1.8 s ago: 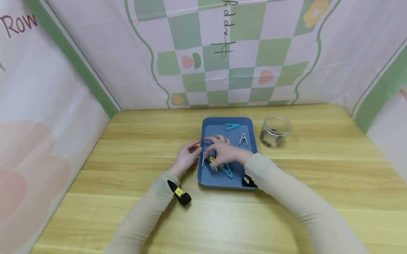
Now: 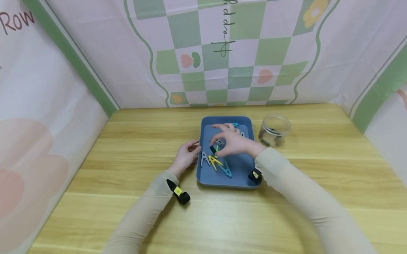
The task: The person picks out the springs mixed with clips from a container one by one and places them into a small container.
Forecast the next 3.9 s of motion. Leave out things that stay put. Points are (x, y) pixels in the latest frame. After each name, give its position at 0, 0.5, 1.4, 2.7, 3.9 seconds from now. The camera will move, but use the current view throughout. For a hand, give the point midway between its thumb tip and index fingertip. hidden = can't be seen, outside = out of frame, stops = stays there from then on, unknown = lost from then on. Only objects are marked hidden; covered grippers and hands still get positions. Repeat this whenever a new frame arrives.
small black spring: (213, 150) (217, 148) (231, 140) (259, 124) (276, 122)
right hand: (223, 151) (227, 148) (241, 141) (268, 125) (286, 122)

